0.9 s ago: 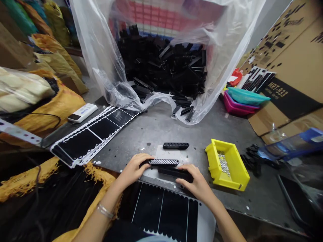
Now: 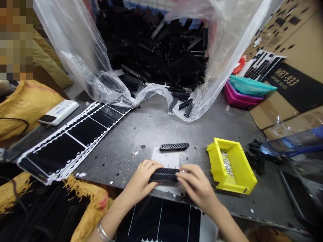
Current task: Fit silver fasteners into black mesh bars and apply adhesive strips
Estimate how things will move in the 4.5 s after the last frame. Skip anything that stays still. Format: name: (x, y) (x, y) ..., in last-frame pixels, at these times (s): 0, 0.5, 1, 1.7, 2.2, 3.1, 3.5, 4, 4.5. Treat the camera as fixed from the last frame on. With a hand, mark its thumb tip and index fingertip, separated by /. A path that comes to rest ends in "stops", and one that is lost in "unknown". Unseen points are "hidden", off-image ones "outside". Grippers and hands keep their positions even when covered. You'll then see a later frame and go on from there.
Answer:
black mesh bar: (174, 147) (162, 152) (165, 162) (164, 165) (164, 165) (167, 171) stops
black mesh bar: hidden hidden hidden (175, 168) (172, 204) (168, 165) stops
black mesh bar: hidden hidden hidden (182, 165) (188, 202) (167, 158) (166, 156) stops
left hand: (159, 178)/(165, 168) (161, 172)/(156, 148) (156, 174)/(163, 159) (165, 180)/(151, 151) (157, 200)/(154, 191) (160, 184)/(155, 151) (161, 178)/(160, 153) stops
right hand: (181, 176)/(174, 170) (165, 149)/(162, 149) (174, 118)/(174, 117) (187, 187)/(179, 175) (198, 206)/(193, 204) (168, 156)/(161, 151) (209, 154)/(201, 142) (214, 156)/(209, 150) (219, 164)/(214, 155)

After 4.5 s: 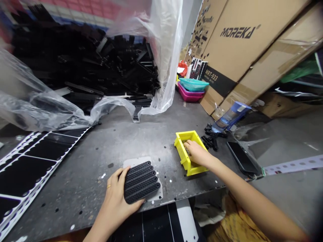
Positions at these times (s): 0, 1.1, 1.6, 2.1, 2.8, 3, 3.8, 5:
black mesh bar: (143, 195) (137, 199) (140, 197) stops
small silver fasteners: hidden (138, 182) (140, 185) (140, 185) (140, 185) (141, 186) (140, 188) hidden
left hand: (138, 194)/(130, 168) (142, 203)/(128, 171) (129, 177)/(132, 178) (116, 184)/(122, 177) (124, 187)/(129, 184) (118, 186)/(122, 184) (137, 186)/(143, 182) (115, 202)/(125, 189)
right hand: (188, 156)/(183, 149) (151, 186)/(141, 184) (140, 170)/(140, 170) (153, 171)/(148, 167) (156, 178)/(149, 174) (148, 179)/(147, 180) (158, 184)/(154, 176) (160, 182)/(157, 180)

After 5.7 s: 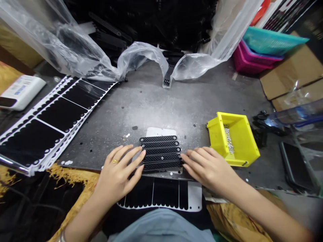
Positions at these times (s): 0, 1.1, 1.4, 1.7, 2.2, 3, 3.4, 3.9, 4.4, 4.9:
left hand: (141, 166)/(147, 156) (142, 164)/(148, 154) (145, 166)/(148, 153) (159, 164)/(164, 161) (144, 165)/(149, 163) (147, 167)/(146, 164) (162, 169)/(152, 145) (161, 166)/(157, 143) (159, 166)/(153, 142) (145, 162)/(143, 139)
right hand: (187, 166)/(183, 157) (171, 163)/(166, 160) (175, 164)/(167, 160) (177, 161)/(169, 156) (188, 162)/(182, 156) (186, 173)/(184, 164) (184, 173)/(185, 163) (188, 174)/(184, 164) (178, 158)/(177, 155) (148, 180)/(146, 173)

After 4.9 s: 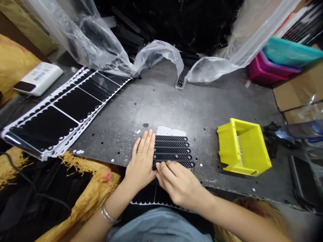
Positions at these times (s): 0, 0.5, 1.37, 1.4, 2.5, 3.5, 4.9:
sheet of black adhesive strips: (154, 195) (154, 195) (165, 190) (163, 190) (169, 185) stops
left hand: (153, 159)/(155, 135) (154, 158)/(155, 136) (163, 186)/(165, 176) (163, 184)/(164, 173) (198, 193)/(203, 171) (150, 162)/(151, 162) (152, 161)/(149, 165)
right hand: (157, 176)/(155, 170) (157, 185)/(153, 170) (259, 153)/(253, 148) (260, 154)/(253, 149) (212, 185)/(210, 182) (179, 174)/(171, 168) (196, 162)/(191, 157)

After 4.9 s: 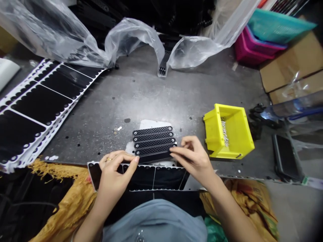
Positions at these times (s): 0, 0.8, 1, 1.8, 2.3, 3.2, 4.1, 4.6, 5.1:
black adhesive strip: hidden hidden (172, 171) (148, 153) (154, 152) stops
black adhesive strip: hidden hidden hidden hidden hidden hidden (147, 146) (155, 145) (153, 145)
left hand: (135, 159)/(133, 164) (169, 173)/(177, 173) (166, 166)/(170, 164) (132, 153)/(136, 157) (135, 152)/(134, 158) (166, 171)/(169, 176) (130, 148)/(135, 149) (133, 145)/(133, 150) (133, 145)/(131, 150)
right hand: (180, 154)/(174, 150) (182, 178)/(181, 169) (188, 188)/(186, 185) (145, 160)/(140, 157) (172, 149)/(168, 148) (180, 180)/(177, 174) (147, 150)/(142, 149) (171, 143)/(167, 143) (172, 141)/(168, 142)

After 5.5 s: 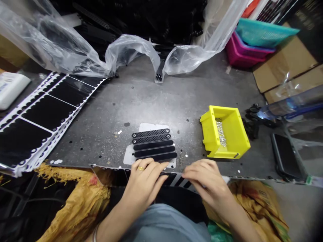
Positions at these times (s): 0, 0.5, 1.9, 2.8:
sheet of black adhesive strips: (161, 179) (166, 184) (155, 181) (155, 181)
black adhesive strip: hidden (167, 177) (140, 142) (150, 139)
left hand: (166, 176)/(170, 169) (159, 170)/(163, 175) (130, 142)/(133, 144) (130, 143)/(131, 146)
right hand: (191, 176)/(183, 177) (175, 186)/(171, 182) (139, 145)/(135, 144) (176, 138)/(171, 135)

